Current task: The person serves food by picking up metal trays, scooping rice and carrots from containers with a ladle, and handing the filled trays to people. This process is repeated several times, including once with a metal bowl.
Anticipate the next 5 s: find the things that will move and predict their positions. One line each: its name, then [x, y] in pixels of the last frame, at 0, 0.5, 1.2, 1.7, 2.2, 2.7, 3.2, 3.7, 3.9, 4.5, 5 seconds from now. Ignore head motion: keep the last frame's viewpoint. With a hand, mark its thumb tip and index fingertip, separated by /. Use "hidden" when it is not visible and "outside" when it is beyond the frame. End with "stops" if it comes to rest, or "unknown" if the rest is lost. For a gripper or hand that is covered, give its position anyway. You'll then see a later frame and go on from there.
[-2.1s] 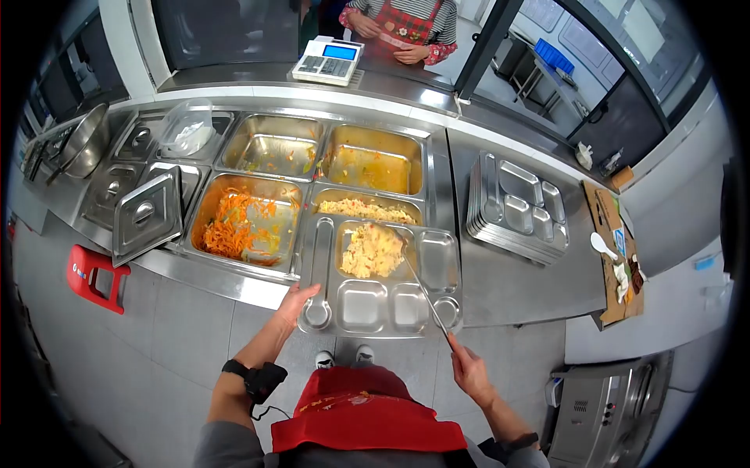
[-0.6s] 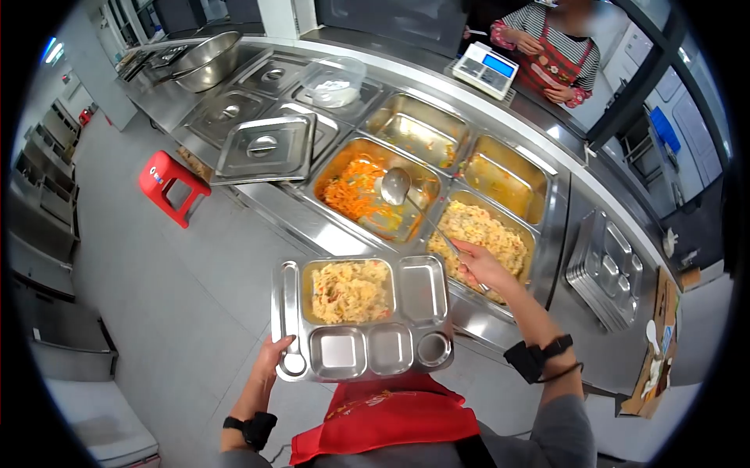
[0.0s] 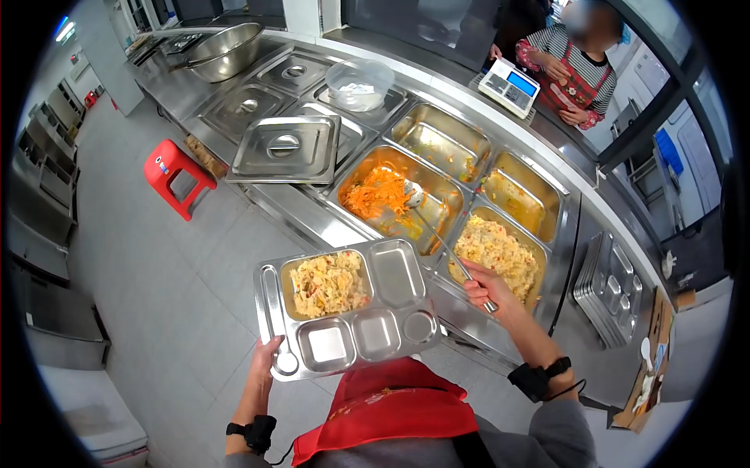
long-handled metal ladle: [443, 243] [451, 301] [580, 312] [626, 311] [626, 311] [626, 311] [565, 332] [568, 311] [562, 337] [580, 331] [558, 342]
metal compartment tray: [346, 307] [365, 282] [496, 200] [572, 153] [584, 147] [614, 119] stops
metal compartment tray: [613, 288] [613, 288] [613, 288] [612, 288] [620, 299] [604, 301] [528, 259] [402, 312] [412, 324] [452, 341] [485, 321]
left hand: [278, 338]/[279, 333] [302, 310]/[303, 308] [426, 211]/[427, 211] [538, 149]/[535, 152] [557, 141]/[556, 143] [602, 249]/[591, 257] [502, 263]/[497, 259] [328, 330]/[331, 326] [340, 338]/[338, 334] [400, 326]/[392, 319] [450, 310]/[446, 307]
right hand: [472, 273]/[463, 261] [479, 349]/[475, 327] [547, 358]/[551, 344] [610, 315]/[614, 308] [628, 320]/[633, 321] [610, 326]/[617, 323] [546, 358]/[549, 337] [553, 357]/[558, 339] [549, 360]/[546, 347] [565, 367]/[565, 351] [533, 411]/[543, 392]

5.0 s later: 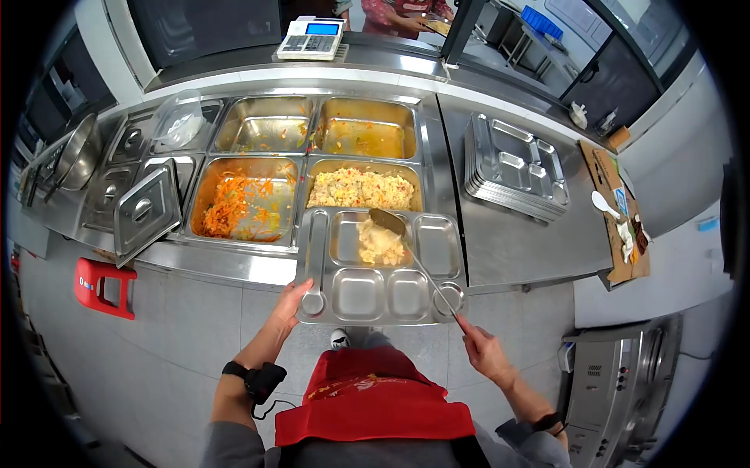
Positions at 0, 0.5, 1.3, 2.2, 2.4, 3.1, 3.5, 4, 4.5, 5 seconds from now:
long-handled metal ladle: [420, 264] [431, 212] [439, 243] [431, 213] [422, 216] [437, 239] [398, 271] [393, 238] [302, 195] [234, 228]
metal compartment tray: [380, 267] [372, 283] [366, 276] [360, 281] [359, 283] [365, 275] [364, 270] [344, 262] [279, 289] [230, 329]
left hand: [311, 280]/[313, 277] [301, 300]/[304, 298] [299, 292]/[303, 288] [297, 303]/[300, 299] [298, 306]/[301, 303] [302, 295]/[305, 291] [302, 291]/[305, 285] [281, 286]/[282, 277] [242, 330]/[245, 320] [233, 396]/[232, 390]
right hand: [469, 338]/[463, 315] [462, 245]/[449, 225] [479, 298]/[471, 276] [477, 260]/[465, 239] [459, 253]/[450, 235] [472, 290]/[464, 270] [452, 340]/[443, 320] [461, 315]/[452, 295] [384, 245]/[370, 221] [267, 233]/[260, 227]

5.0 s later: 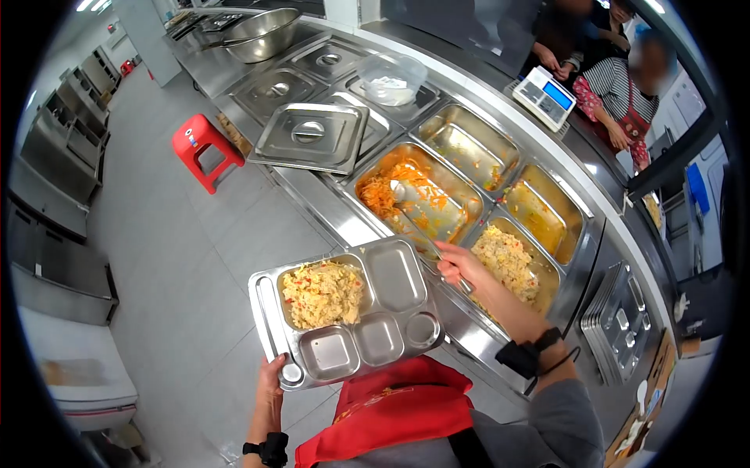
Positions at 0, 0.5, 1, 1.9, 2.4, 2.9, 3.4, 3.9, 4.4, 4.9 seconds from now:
long-handled metal ladle: [422, 232] [468, 254] [467, 294] [583, 358] [583, 358] [583, 358] [569, 347] [556, 361] [553, 377] [557, 381]
metal compartment tray: [346, 311] [351, 295] [381, 288] [578, 159] [625, 149] [659, 142] hidden hidden hidden hidden
metal compartment tray: [621, 321] [621, 321] [621, 321] [621, 321] [629, 340] [594, 333] [433, 274] [407, 351] [449, 378] [484, 358]
left hand: [282, 357]/[281, 348] [295, 331]/[296, 325] [310, 308]/[314, 304] [525, 153]/[525, 154] [596, 131]/[593, 133] [600, 318]/[593, 313] [349, 289]/[358, 285] [324, 342]/[327, 340] [395, 360]/[389, 357] [444, 342]/[434, 341]
right hand: [444, 256]/[436, 243] [499, 302]/[493, 280] [483, 368]/[485, 347] [615, 350]/[627, 339] [633, 354]/[638, 351] [584, 391]/[589, 380] [567, 397]/[575, 371] [566, 393]/[562, 378] [557, 405]/[553, 390] [552, 438]/[556, 418]

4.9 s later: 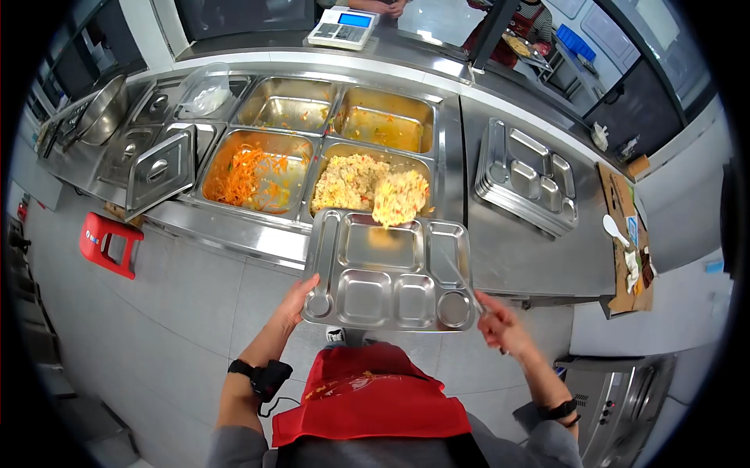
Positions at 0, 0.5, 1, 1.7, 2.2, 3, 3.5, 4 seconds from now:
long-handled metal ladle: [445, 260] [424, 270] [425, 210] [440, 240] [434, 273] [434, 230] [457, 228] [436, 259]
left hand: [316, 276]/[319, 279] [314, 279]/[320, 280] [304, 291]/[308, 292] [311, 288]/[312, 289] [321, 282]/[327, 282] [322, 298]/[325, 295] [324, 293]/[325, 291] [328, 293]/[330, 289]
right hand: [484, 319]/[478, 296] [476, 347]/[470, 329] [453, 244]/[446, 224] [466, 276]/[459, 258] [477, 338]/[474, 320] [457, 255]/[450, 243] [488, 275]/[481, 257] [492, 303]/[482, 287]

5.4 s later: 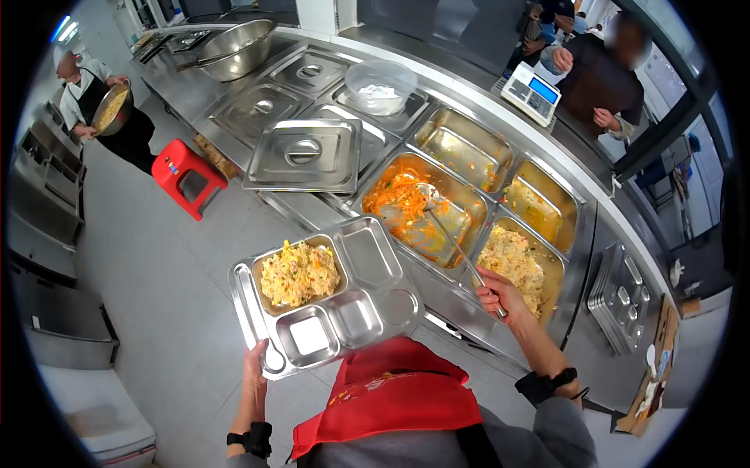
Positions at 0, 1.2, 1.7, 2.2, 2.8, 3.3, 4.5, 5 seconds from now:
long-handled metal ladle: [454, 243] [597, 320] [624, 329] [624, 329] [576, 356] [556, 307] [581, 338] [560, 363]
metal compartment tray: [325, 295] [579, 207] [624, 165] [668, 148] [668, 148] hidden hidden hidden
metal compartment tray: [621, 296] [621, 296] [621, 296] [636, 309] [562, 281] [384, 306] [475, 352] [500, 336]
left hand: [261, 341]/[264, 337] [491, 220]/[489, 220] [567, 157]/[564, 161] [633, 180]/[626, 195] [558, 287]/[548, 284] [322, 370]/[327, 357] [436, 360]/[430, 354] [473, 337]/[464, 333]
right hand: [486, 281]/[479, 267] [590, 369]/[591, 356] [642, 320]/[655, 304] [652, 321]/[655, 321] [572, 365]/[577, 347] [572, 349]/[574, 334] [586, 360]/[583, 350] [553, 419]/[558, 402]

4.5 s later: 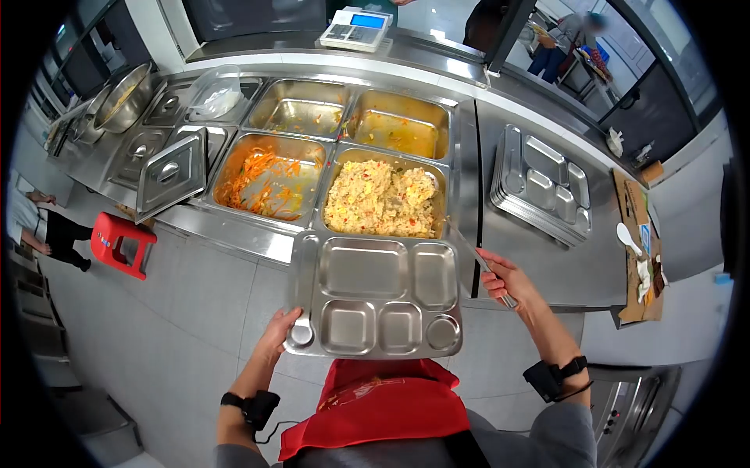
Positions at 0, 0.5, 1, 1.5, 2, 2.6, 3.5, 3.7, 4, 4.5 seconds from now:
long-handled metal ladle: [459, 236] [444, 275] [446, 214] [453, 208] [445, 229] [445, 277] [438, 232] [455, 232] [472, 250] [457, 269]
metal compartment tray: [375, 295] [402, 270] [394, 280] [391, 286] [392, 283] [397, 271] [390, 281] [391, 280] [397, 270] [398, 268]
left hand: [299, 309]/[302, 307] [334, 276]/[334, 276] [324, 289]/[322, 289] [323, 300]/[327, 300] [321, 295]/[325, 295] [329, 280]/[331, 279] [321, 297]/[326, 295] [322, 294]/[326, 293] [330, 282]/[331, 281] [333, 282]/[335, 280]
right hand: [490, 262]/[480, 251] [480, 346]/[476, 324] [492, 266]/[483, 244] [492, 246]/[481, 224] [482, 262]/[470, 250] [490, 345]/[485, 324] [460, 249]/[450, 239] [483, 262]/[474, 248] [511, 301]/[502, 281] [499, 329]/[491, 306]

